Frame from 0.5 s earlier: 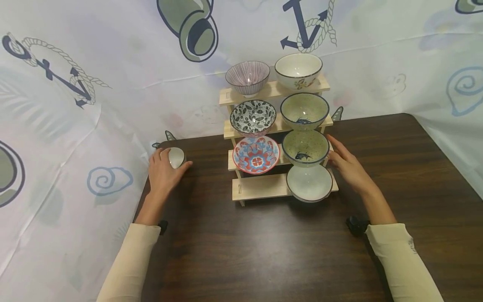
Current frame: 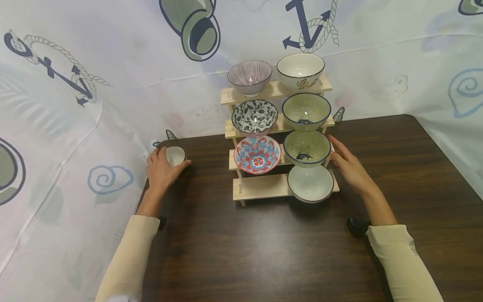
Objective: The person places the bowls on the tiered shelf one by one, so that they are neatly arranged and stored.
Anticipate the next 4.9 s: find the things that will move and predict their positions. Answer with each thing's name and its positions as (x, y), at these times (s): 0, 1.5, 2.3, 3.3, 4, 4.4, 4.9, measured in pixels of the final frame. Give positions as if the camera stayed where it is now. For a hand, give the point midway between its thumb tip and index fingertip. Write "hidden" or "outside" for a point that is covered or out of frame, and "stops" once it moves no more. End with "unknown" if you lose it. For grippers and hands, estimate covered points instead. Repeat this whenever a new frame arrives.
white bowl with dark rim: (174, 157) (174, 154) (174, 155) (181, 163) (193, 174) (202, 181) (215, 188)
left hand: (171, 154) (169, 151) (169, 151) (178, 159) (192, 172) (201, 179) (215, 188)

